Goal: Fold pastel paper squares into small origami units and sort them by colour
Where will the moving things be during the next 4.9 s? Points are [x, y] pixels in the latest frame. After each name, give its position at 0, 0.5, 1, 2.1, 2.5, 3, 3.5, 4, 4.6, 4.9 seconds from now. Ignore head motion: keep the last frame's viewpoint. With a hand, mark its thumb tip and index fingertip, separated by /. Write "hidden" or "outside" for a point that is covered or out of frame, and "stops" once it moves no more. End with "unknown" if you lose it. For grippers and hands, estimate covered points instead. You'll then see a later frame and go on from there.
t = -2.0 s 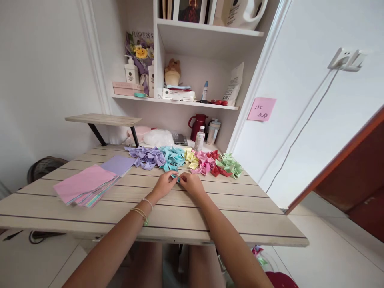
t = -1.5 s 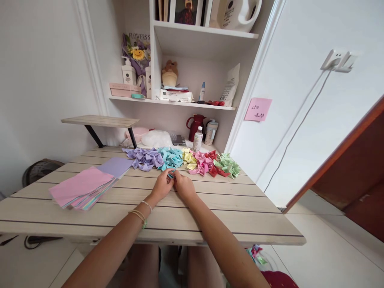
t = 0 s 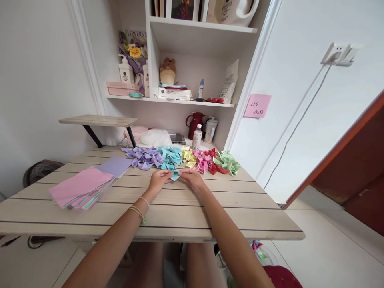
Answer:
left hand: [174, 174]/[172, 173] [174, 174]/[173, 175] [176, 176]/[174, 174] [175, 179]/[177, 174] [176, 177]/[177, 173] [177, 177]/[178, 174] [177, 180]/[179, 174] [177, 180]/[179, 175] [177, 181]/[180, 175] [177, 178]/[179, 175]

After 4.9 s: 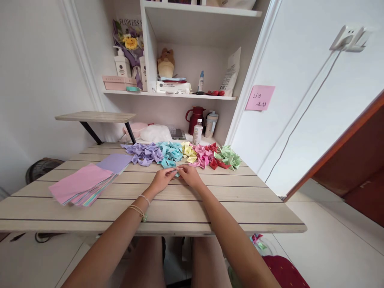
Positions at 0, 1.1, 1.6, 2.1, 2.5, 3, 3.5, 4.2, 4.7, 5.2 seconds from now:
left hand: [177, 173]/[179, 170] [176, 171]/[174, 168] [173, 169]/[171, 166] [176, 171]/[175, 167] [177, 173]/[176, 173] [177, 174]/[175, 173] [176, 172]/[173, 174] [178, 174]/[176, 177] [179, 174]/[177, 178] [178, 175]/[175, 180]
right hand: [177, 170]/[175, 170] [178, 169]/[179, 168] [175, 172]/[176, 172] [178, 177]/[178, 177] [179, 177]/[180, 178] [178, 173]/[178, 172] [177, 171]/[176, 172] [178, 174]/[175, 174] stops

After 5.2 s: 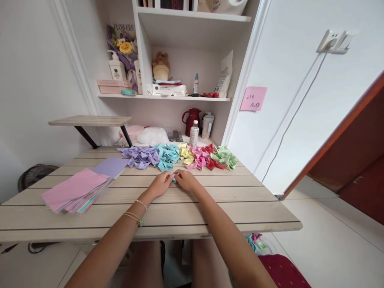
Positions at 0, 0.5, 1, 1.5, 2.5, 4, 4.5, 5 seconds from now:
light blue folded origami paper: [174, 179] [174, 179] [174, 179] [174, 179] [173, 171] stops
left hand: [175, 177]/[173, 182] [175, 177]/[173, 182] [175, 177]/[173, 182] [176, 177]/[173, 183] [170, 170]/[171, 171] [172, 175]/[171, 173] [172, 172]/[171, 170] [170, 171]/[169, 171]
right hand: [176, 176]/[173, 177] [176, 176]/[173, 177] [176, 176]/[173, 176] [176, 176]/[173, 176] [175, 169]/[173, 172] [177, 169]/[177, 169] [176, 170]/[175, 169] [174, 171]/[174, 167]

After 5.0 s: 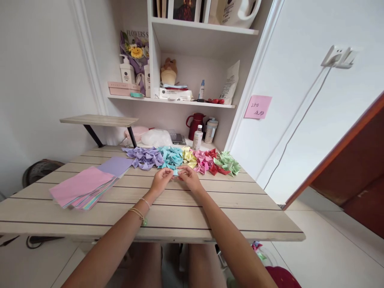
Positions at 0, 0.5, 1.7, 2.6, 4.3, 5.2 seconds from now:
pink paper square: [81, 183] [81, 183] [81, 183] [81, 183] [81, 183] [133, 167]
right hand: [178, 173]/[178, 169] [176, 175]/[176, 181] [178, 175]/[179, 172] [181, 171]/[183, 170] [118, 183]/[110, 171] [149, 170]/[148, 169]

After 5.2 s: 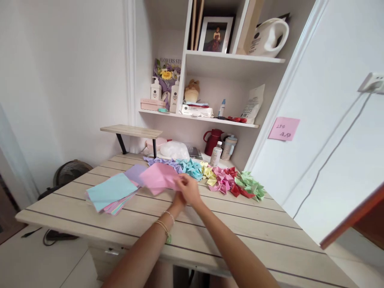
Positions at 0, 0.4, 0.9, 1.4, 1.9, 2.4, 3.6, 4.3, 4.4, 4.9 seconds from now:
pink paper square: [160, 177] [200, 181] [200, 184] [194, 180] [198, 185] [205, 187] [203, 184] [202, 191] stops
right hand: [175, 181]/[173, 181] [211, 187]/[209, 185] [211, 189]/[208, 187] [208, 196]/[200, 184] [203, 198]/[198, 193] [203, 197]/[203, 193] [207, 189]/[205, 192] [205, 192]/[206, 186] [205, 191]/[206, 185] [202, 195]/[201, 185]

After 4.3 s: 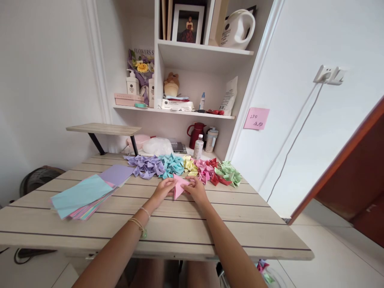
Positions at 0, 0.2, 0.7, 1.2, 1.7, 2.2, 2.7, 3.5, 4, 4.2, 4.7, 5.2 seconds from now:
left hand: [178, 184]/[176, 183] [179, 188]/[174, 178] [182, 195]/[171, 170] [180, 189]/[178, 179] [175, 188]/[177, 183] [177, 185]/[175, 183] [174, 184]/[175, 183] [176, 183]/[175, 184] [179, 189]/[178, 185] [179, 190]/[178, 182] [174, 190]/[177, 183] [177, 192]/[177, 187]
right hand: [182, 186]/[185, 180] [183, 185]/[185, 179] [179, 189]/[179, 180] [182, 187]/[180, 178] [184, 188]/[184, 184] [186, 184]/[186, 185] [182, 187]/[181, 184] [179, 189]/[177, 186] [183, 187]/[181, 188] [185, 186]/[182, 186] [185, 190]/[181, 180] [181, 192]/[181, 176]

